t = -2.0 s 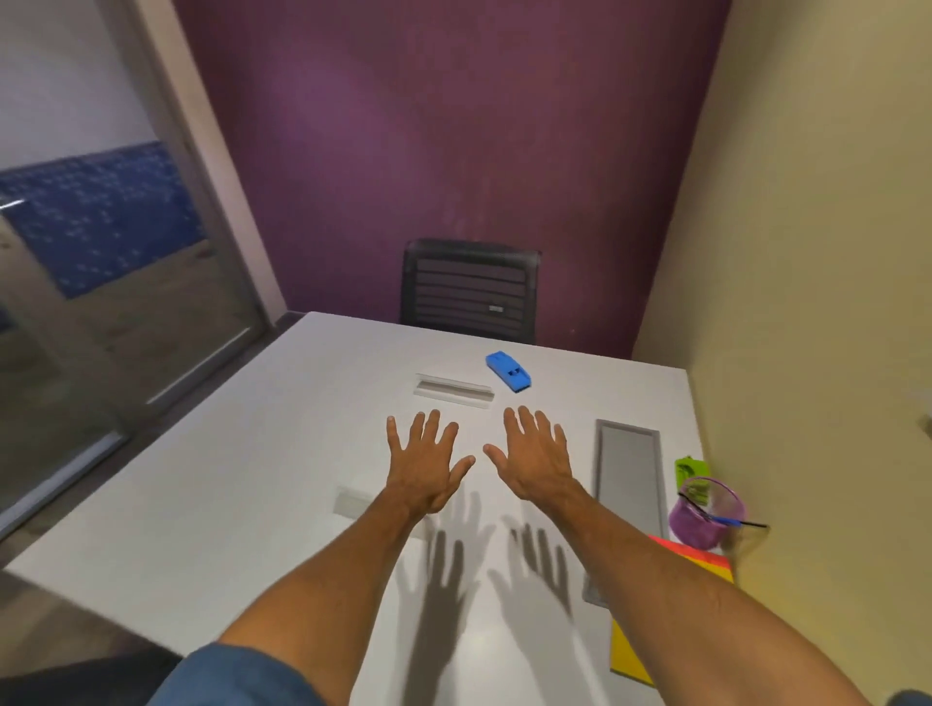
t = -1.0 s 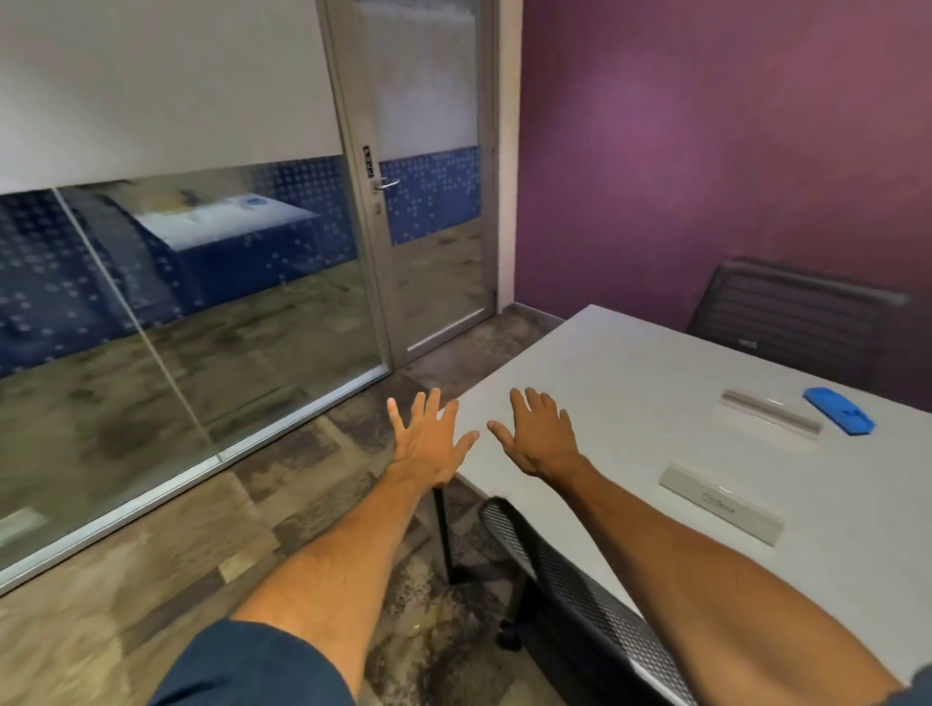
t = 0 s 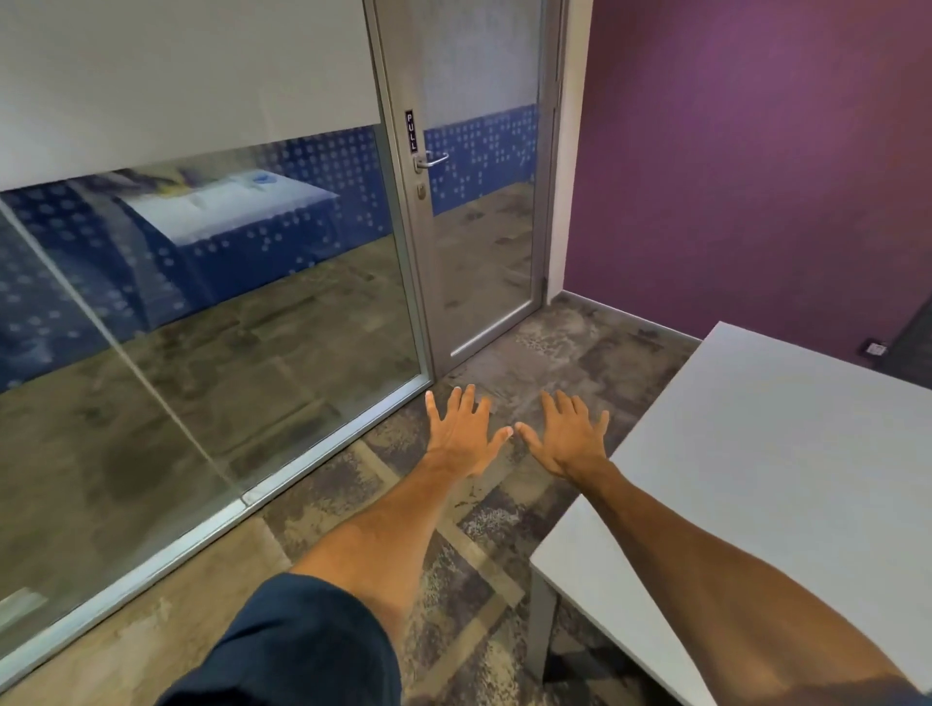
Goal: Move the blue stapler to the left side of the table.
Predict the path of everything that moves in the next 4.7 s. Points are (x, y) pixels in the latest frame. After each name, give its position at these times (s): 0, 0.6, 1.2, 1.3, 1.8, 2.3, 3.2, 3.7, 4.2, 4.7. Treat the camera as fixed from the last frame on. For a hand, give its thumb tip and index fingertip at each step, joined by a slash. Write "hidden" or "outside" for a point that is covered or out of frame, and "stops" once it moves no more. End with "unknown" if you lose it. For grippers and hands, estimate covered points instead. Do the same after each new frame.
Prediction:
left hand: (509, 425)/(485, 393) (481, 321)/(476, 300) (573, 262)/(571, 248) (590, 255)/(589, 242) (666, 220)/(669, 211) (750, 203)/(757, 197) outside outside outside outside
right hand: (520, 421)/(546, 393) (493, 320)/(522, 308) (578, 264)/(603, 262) (595, 256)/(621, 254) (675, 226)/(703, 225) (754, 212)/(785, 216) outside outside outside outside

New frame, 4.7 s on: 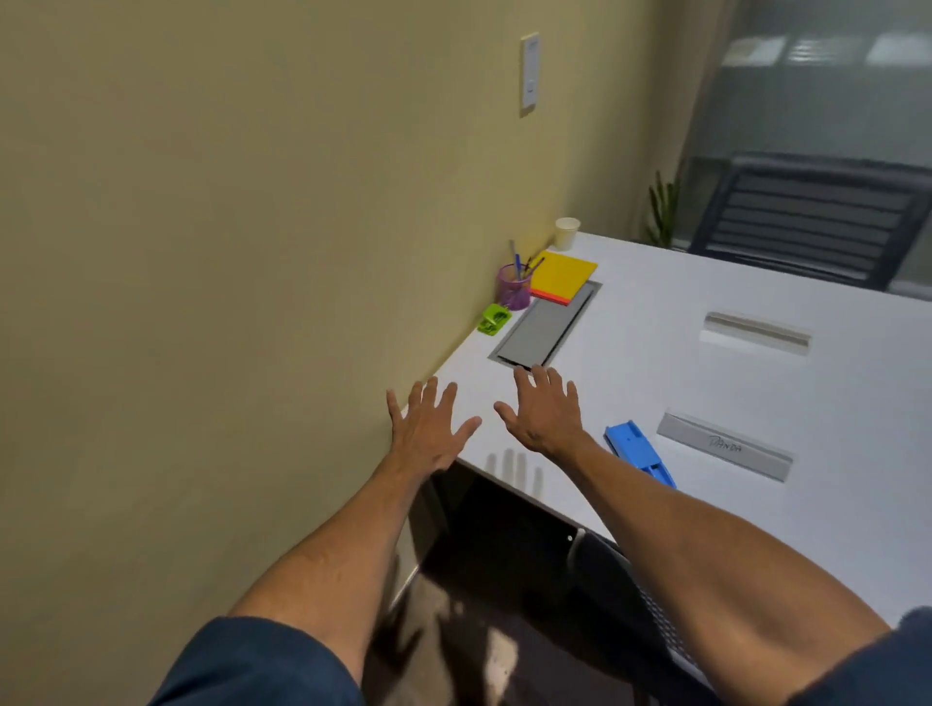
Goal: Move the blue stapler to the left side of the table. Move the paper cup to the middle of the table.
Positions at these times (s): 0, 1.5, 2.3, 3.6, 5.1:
blue stapler: (639, 454) (620, 421) (500, 359) (463, 334) (469, 330)
left hand: (476, 412)/(450, 377) (561, 423)/(552, 396) (472, 406)/(475, 380) (471, 410)/(475, 382) (550, 381)/(537, 357)
right hand: (499, 400)/(519, 369) (618, 439)/(618, 420) (496, 358)/(507, 349) (464, 327)/(482, 331) (563, 364)/(587, 346)

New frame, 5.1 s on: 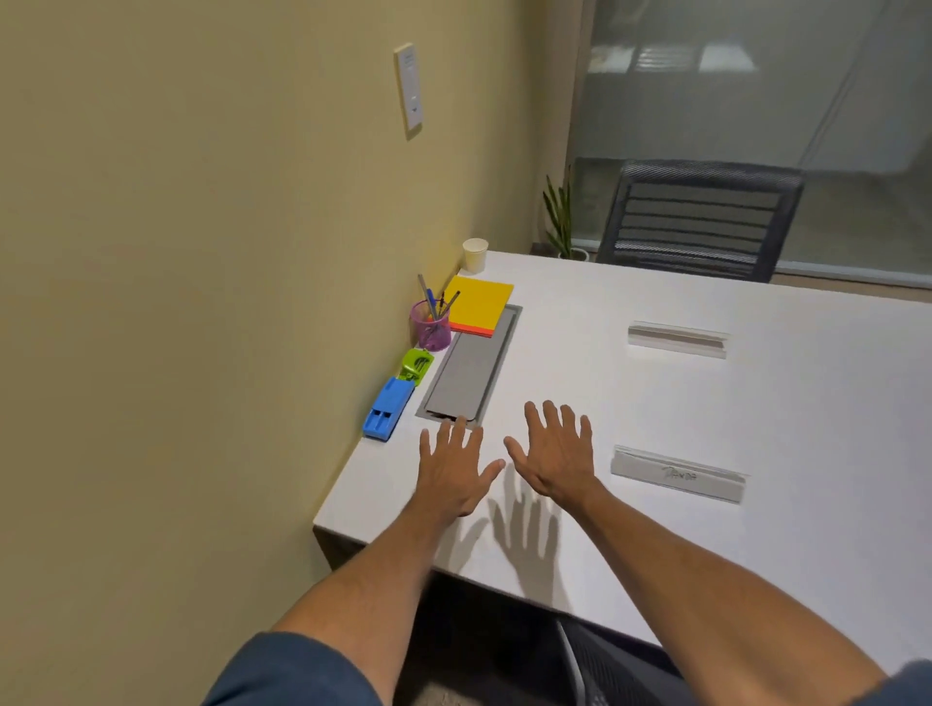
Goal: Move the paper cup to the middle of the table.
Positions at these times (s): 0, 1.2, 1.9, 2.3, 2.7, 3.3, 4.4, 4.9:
left hand: (499, 456)/(475, 423) outside outside outside outside outside outside (848, 122)/(816, 117)
right hand: (510, 435)/(531, 403) outside outside outside outside outside outside (851, 118)/(837, 111)

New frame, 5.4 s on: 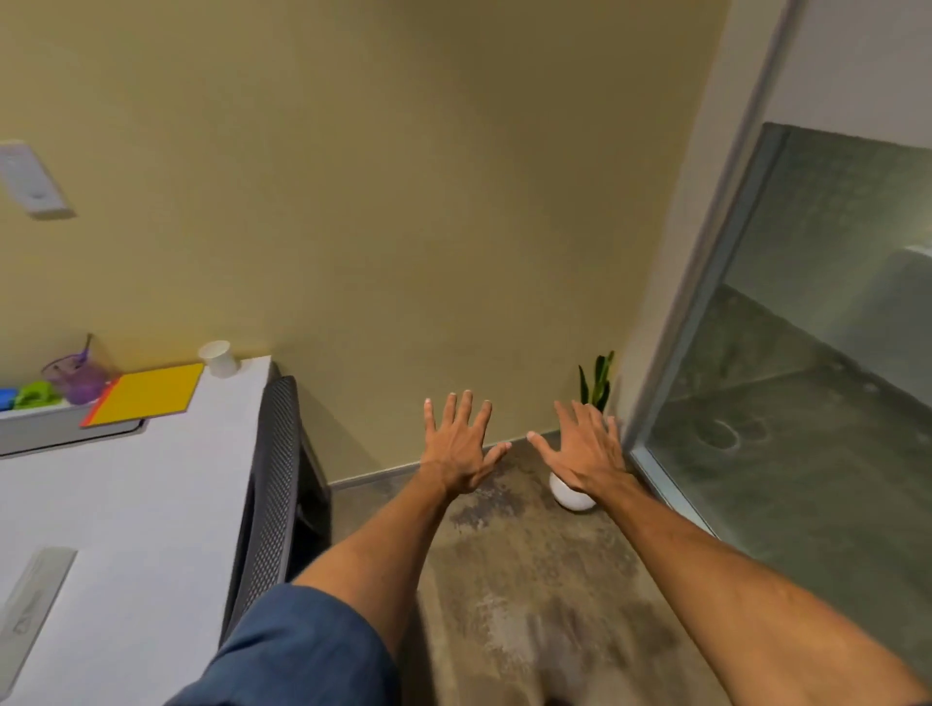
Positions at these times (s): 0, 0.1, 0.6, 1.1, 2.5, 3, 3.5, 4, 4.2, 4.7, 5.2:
white paper cup: (217, 354) (217, 354) (217, 354) (217, 354) (205, 352) (128, 387) (41, 448) outside outside (78, 468) (107, 477)
white paper cup: (220, 361) (220, 361) (220, 361) (220, 361) (212, 360) (135, 394) (55, 463) (31, 509) (32, 537) outside outside
left hand: (507, 438)/(485, 397) (489, 414)/(465, 378) (376, 334)/(341, 313) (245, 323)/(206, 315) (195, 379)/(157, 386) (161, 405)/(96, 417) (88, 446)/(32, 459) (62, 498)/(13, 516) (66, 521)/(8, 547) (7, 548)/outside (31, 568)/outside
right hand: (531, 431)/(558, 402) (509, 409)/(532, 381) (395, 335)/(401, 314) (280, 319)/(286, 299) (216, 355)/(192, 352) (139, 395)/(106, 389) (64, 451)/(8, 454) (10, 471)/outside (1, 463)/outside (95, 474)/(50, 474) (116, 479)/(77, 482)

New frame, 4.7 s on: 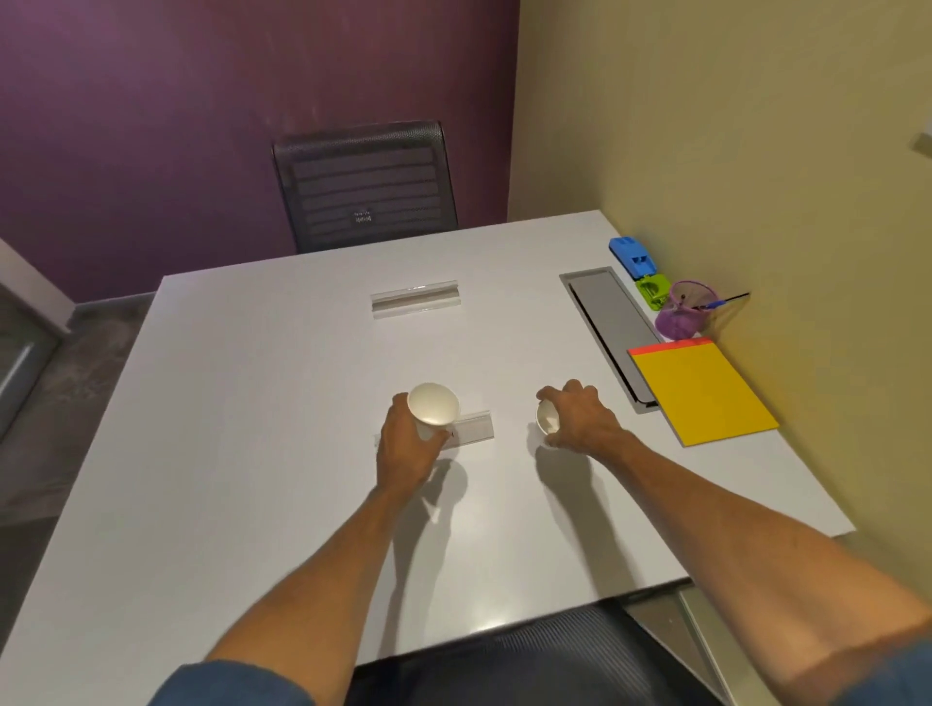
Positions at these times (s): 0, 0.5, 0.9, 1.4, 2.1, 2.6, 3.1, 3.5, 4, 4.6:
white paper cup: (552, 419) (560, 437) stops
white paper cup: (431, 410) (428, 432) (437, 432) (358, 464) outside outside outside outside outside (184, 338)
left hand: (446, 431)/(416, 405) (440, 452)/(414, 426) (449, 454)/(422, 424) (382, 486)/(339, 455) outside outside outside outside outside (82, 331)/(166, 311)
right hand: (549, 438)/(542, 396) (559, 448)/(551, 410) (541, 420)/(547, 384) (369, 431)/(381, 393) outside outside outside outside outside/(9, 363) (165, 342)/(208, 321)

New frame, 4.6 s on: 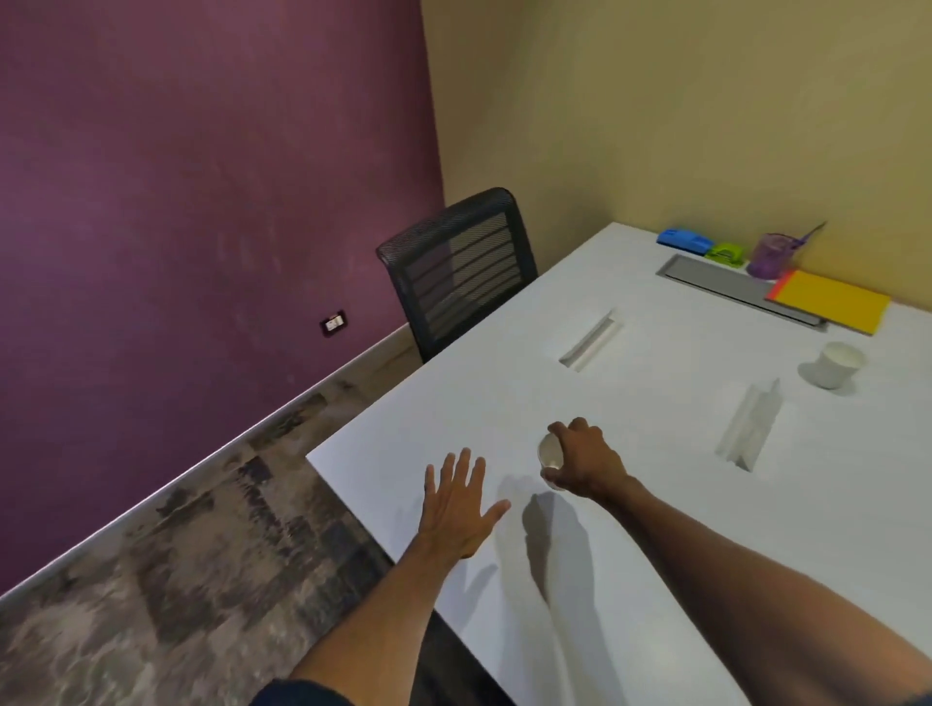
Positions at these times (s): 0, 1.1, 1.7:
white paper cup: (555, 457) (561, 391) (558, 388)
left hand: (510, 501)/(483, 450) (512, 461)/(502, 434) (524, 422)/(509, 392)
right hand: (540, 473)/(552, 429) (546, 396)/(569, 377) (555, 394)/(590, 375)

